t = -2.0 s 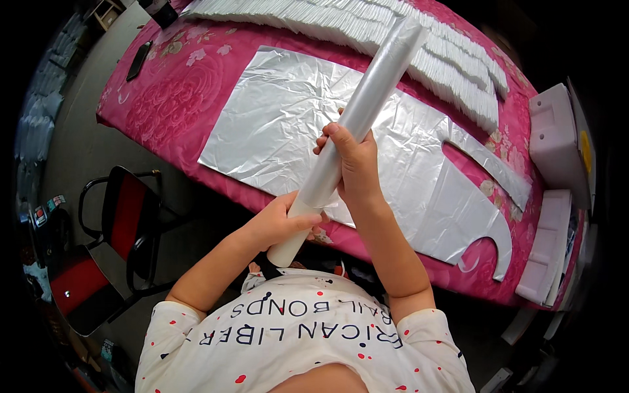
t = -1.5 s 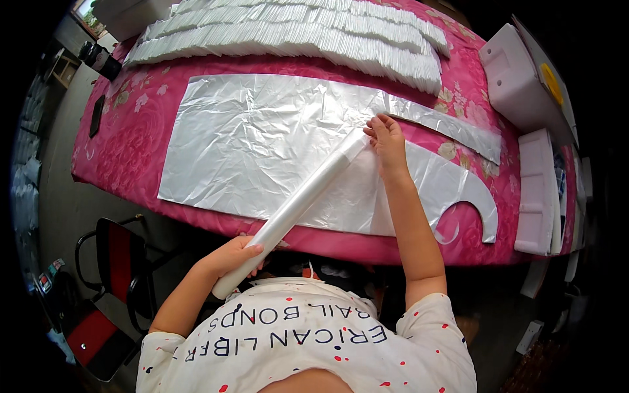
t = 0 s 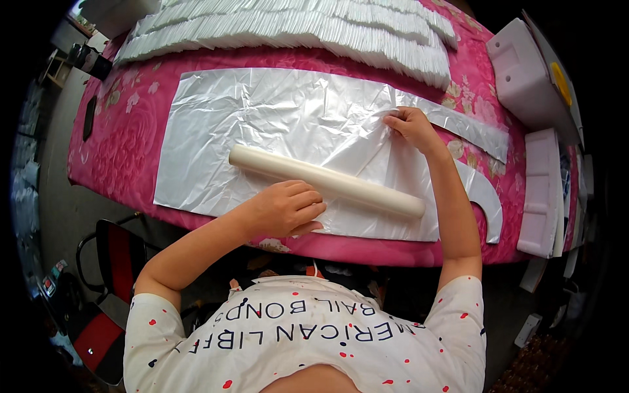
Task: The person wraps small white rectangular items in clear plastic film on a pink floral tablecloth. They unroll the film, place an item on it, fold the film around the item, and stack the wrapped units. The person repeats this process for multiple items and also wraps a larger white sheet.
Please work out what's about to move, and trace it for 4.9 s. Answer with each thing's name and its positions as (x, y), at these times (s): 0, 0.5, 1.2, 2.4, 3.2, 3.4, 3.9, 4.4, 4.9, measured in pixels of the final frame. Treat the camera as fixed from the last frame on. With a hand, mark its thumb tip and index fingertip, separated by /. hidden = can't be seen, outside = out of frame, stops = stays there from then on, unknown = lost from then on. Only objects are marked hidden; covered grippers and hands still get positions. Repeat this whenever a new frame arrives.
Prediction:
white plastic tube: (326, 181) (328, 180) (356, 196) (350, 112) stops
thin white plastic apron: (352, 169) (338, 167) (337, 170) (330, 207) (336, 159) (337, 157) (337, 176) (336, 162) (338, 164)
left hand: (313, 227)/(327, 201) (330, 264)/(334, 219) (317, 257)/(338, 225) (310, 227)/(328, 203) (334, 213)/(335, 174) (331, 201)/(335, 166) (317, 208)/(333, 190) (323, 174)/(315, 149) (348, 187)/(342, 143)
right hand: (384, 119)/(386, 125) (350, 195)/(351, 168) (386, 216)/(384, 190) (347, 208)/(337, 194) (348, 177)/(357, 157) (346, 182)/(342, 157) (350, 191)/(342, 181) (350, 167)/(350, 175) (349, 164)/(350, 176)

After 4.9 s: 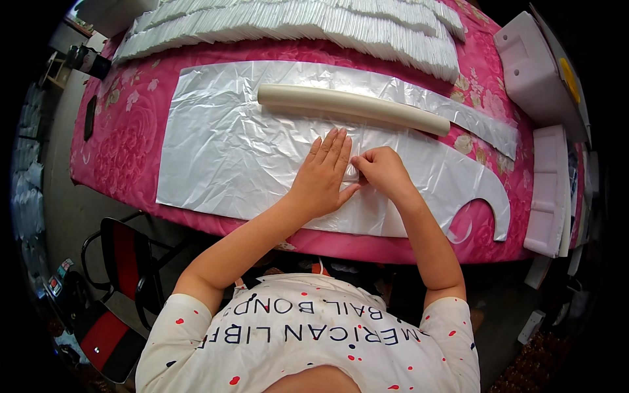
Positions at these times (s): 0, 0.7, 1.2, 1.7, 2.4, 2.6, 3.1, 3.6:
white plastic tube: (355, 105) (355, 105) (355, 105) (355, 105) (350, 104) (345, 106) (363, 178) (374, 177)
thin white plastic apron: (344, 160) (342, 155) (304, 178) (263, 203) (144, 135) stops
left hand: (354, 183)/(348, 138) (320, 194)/(319, 162) (259, 249)/(266, 249) (255, 211)/(256, 197) (201, 142)/(190, 118) (295, 185)/(293, 146) (374, 222)/(381, 176) (384, 218)/(394, 179)
right hand: (355, 159)/(357, 171) (330, 153)/(333, 126) (246, 257)/(237, 227) (287, 227)/(283, 216) (411, 124)/(418, 95) (398, 153)/(406, 124) (458, 184)/(466, 166) (489, 196)/(491, 198)

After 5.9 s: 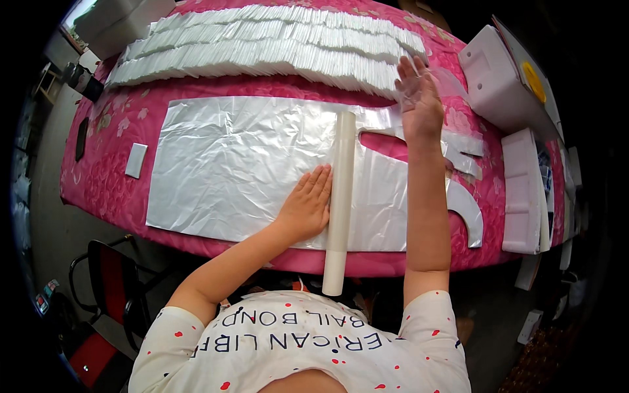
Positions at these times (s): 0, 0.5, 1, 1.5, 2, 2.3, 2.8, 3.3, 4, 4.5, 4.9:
white plastic tube: (341, 199) (341, 199) (342, 199) (240, 182) (176, 169) (176, 168) (229, 141) (270, 225) (264, 238) (243, 275) (287, 214)
thin white plastic apron: (300, 165) (294, 165) (288, 167) (240, 172) (180, 160) (179, 161) (234, 118) (283, 204) (281, 217) (363, 180) (313, 189)
left hand: (326, 205)/(330, 175) (328, 199)/(332, 169) (319, 111)/(335, 124) (167, 146)/(188, 137) (176, 239)/(152, 219) (183, 239)/(145, 216) (219, 226)/(222, 199) (250, 266)/(263, 259) (240, 279)/(261, 273) (206, 305)/(218, 291) (257, 219)/(268, 196)
right hand: (426, 80)/(414, 66) (219, 186)/(220, 161) (350, 229)/(348, 200) (208, 277)/(189, 259) (162, 181)/(153, 160) (171, 159)/(190, 122) (197, 122)/(217, 106) (325, 130)/(329, 126) (323, 159)/(328, 166) (412, 134)/(410, 139) (344, 127)/(345, 133)

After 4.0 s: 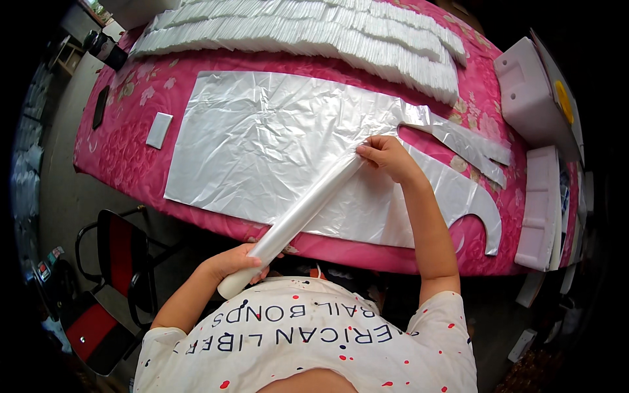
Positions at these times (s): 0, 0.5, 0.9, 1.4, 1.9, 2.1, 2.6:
white plastic tube: (289, 222) (261, 257) (315, 200) (322, 190) (355, 190) (412, 146) (338, 184)
thin white plastic apron: (309, 201) (390, 172) (341, 176) (340, 172) (332, 164) (331, 172) (327, 165)
left hand: (262, 263)/(281, 258) (220, 287)/(234, 273) (285, 202)/(299, 179) (311, 259)/(325, 215) (323, 262)/(329, 221) (322, 263)/(332, 221) (314, 251)/(332, 231)
right hand: (357, 147)/(361, 155) (444, 133)/(441, 138) (380, 118)/(380, 123) (385, 108)/(387, 106) (375, 203)/(377, 182) (427, 182)/(436, 164) (359, 193)/(353, 173)

